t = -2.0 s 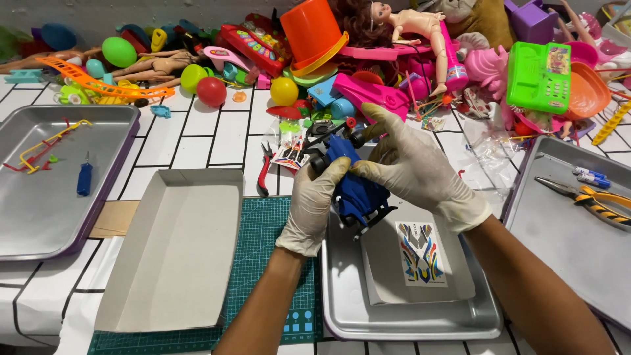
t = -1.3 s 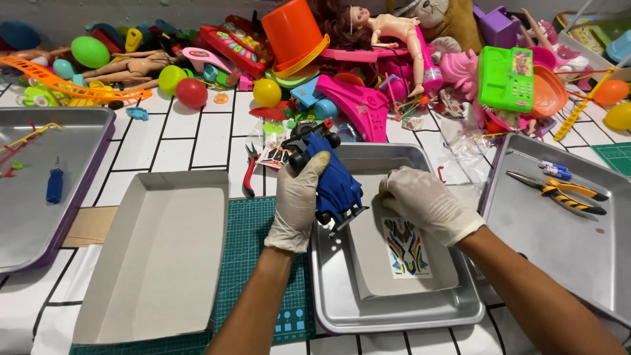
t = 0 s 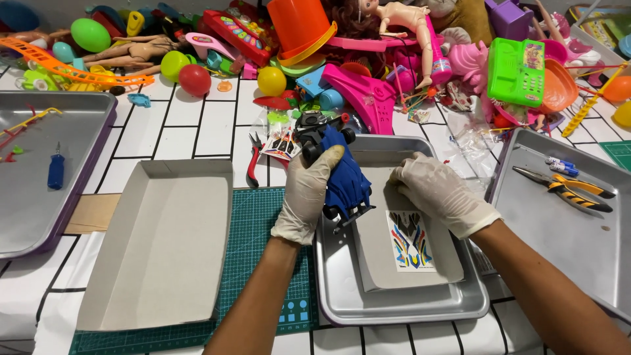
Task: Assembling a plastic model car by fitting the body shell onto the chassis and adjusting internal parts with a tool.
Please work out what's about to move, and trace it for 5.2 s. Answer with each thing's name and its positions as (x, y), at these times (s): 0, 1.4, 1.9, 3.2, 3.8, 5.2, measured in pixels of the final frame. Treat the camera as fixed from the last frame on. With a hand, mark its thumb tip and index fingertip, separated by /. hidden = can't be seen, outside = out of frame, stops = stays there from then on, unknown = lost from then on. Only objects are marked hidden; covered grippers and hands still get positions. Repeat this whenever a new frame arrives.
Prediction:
blue and black model car: (336, 170) (350, 179) (352, 178) (351, 171) (351, 169) (351, 165)
left hand: (360, 149)/(349, 147) (369, 161)/(356, 143) (374, 156)/(356, 136) (371, 152)/(351, 113) stops
right hand: (401, 189)/(397, 181) (370, 123)/(370, 120) (370, 125)/(368, 123) (367, 120)/(367, 116) (368, 115)/(372, 116) (372, 116)/(373, 112)

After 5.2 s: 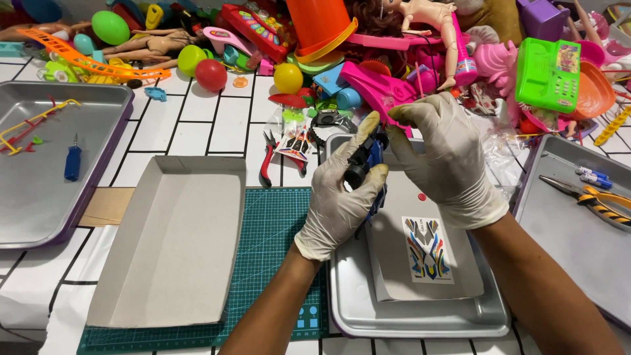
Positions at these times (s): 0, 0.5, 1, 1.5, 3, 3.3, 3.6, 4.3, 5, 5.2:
blue and black model car: (370, 170) (371, 168) (371, 167) (374, 166) (377, 169) (377, 169) (374, 167) (340, 166) (386, 217) (383, 213)
left hand: (393, 162)/(376, 116) (393, 163)/(378, 110) (392, 162)/(376, 110) (397, 166)/(378, 114) (378, 170)/(383, 121) (381, 167)/(383, 122) (385, 169)/(379, 122) (356, 141)/(341, 133) (406, 185)/(399, 159) (400, 187)/(397, 167)
right hand: (393, 118)/(395, 114) (398, 119)/(397, 121) (396, 117)/(394, 119) (397, 122)/(397, 120) (405, 119)/(407, 116) (401, 127)/(405, 126) (399, 126)/(401, 119) (383, 187)/(379, 181) (376, 162)/(381, 157) (382, 160)/(385, 156)

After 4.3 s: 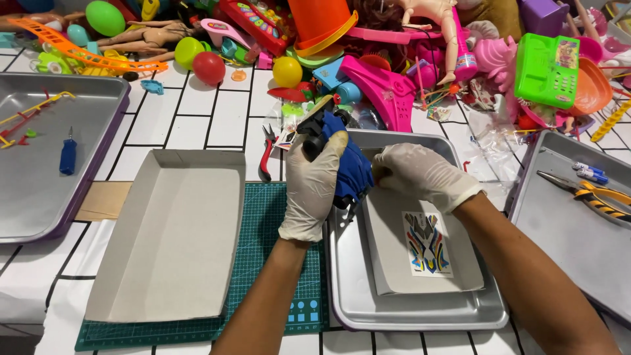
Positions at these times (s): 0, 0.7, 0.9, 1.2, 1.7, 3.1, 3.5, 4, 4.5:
blue and black model car: (340, 160) (386, 211) (384, 207) (383, 208) (382, 211) (383, 210) (333, 159) (330, 155) (338, 160)
small red guide roller: hidden (375, 156) (380, 154) (375, 159) (373, 161) (367, 164) (284, 127) (284, 125) (297, 126)
left hand: (357, 135)/(341, 126) (407, 178)/(399, 153) (401, 181)/(398, 161) (404, 182)/(396, 164) (404, 181)/(396, 159) (398, 179)/(392, 164) (336, 133)/(325, 121) (337, 122)/(321, 115) (345, 130)/(330, 121)
right hand: (382, 182)/(378, 176) (378, 156)/(383, 150) (383, 154)/(387, 150) (380, 156)/(381, 152) (377, 158)/(381, 152) (371, 162)/(366, 149) (392, 160)/(394, 152) (421, 158)/(430, 155) (425, 155)/(429, 159)

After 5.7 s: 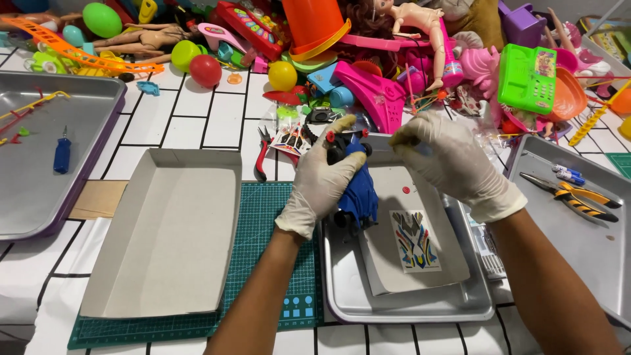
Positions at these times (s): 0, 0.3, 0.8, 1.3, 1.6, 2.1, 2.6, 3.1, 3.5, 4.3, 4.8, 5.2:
blue and black model car: (354, 183) (361, 193) (362, 193) (366, 200) stops
small red guide roller: (330, 137) (344, 146) (343, 147) (350, 152) stops
left hand: (368, 157)/(356, 121) (377, 168)/(367, 127) (383, 165)/(368, 123) (371, 164)/(346, 105) (369, 160)/(346, 104) (367, 165)/(346, 106) (368, 170)/(345, 111) (371, 172)/(348, 111) (369, 169)/(347, 110) (365, 171)/(346, 111) (372, 162)/(352, 103) (371, 164)/(352, 103)
right hand: (395, 153)/(397, 140) (383, 125)/(384, 121) (381, 122)/(382, 118) (360, 145)/(361, 141) (359, 148)/(361, 145) (358, 150)/(361, 147) (357, 153)/(358, 146) (362, 156)/(361, 148) (356, 154)/(358, 146) stops

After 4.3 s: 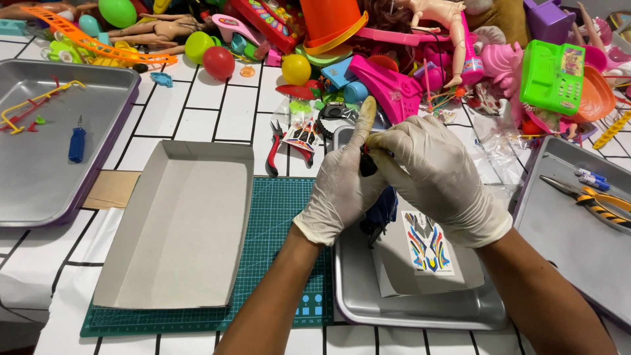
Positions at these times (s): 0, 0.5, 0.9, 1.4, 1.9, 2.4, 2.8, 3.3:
left hand: (380, 168)/(362, 105) (388, 160)/(369, 97) (387, 161)/(369, 97) (389, 165)/(370, 101) (391, 158)/(373, 90) stops

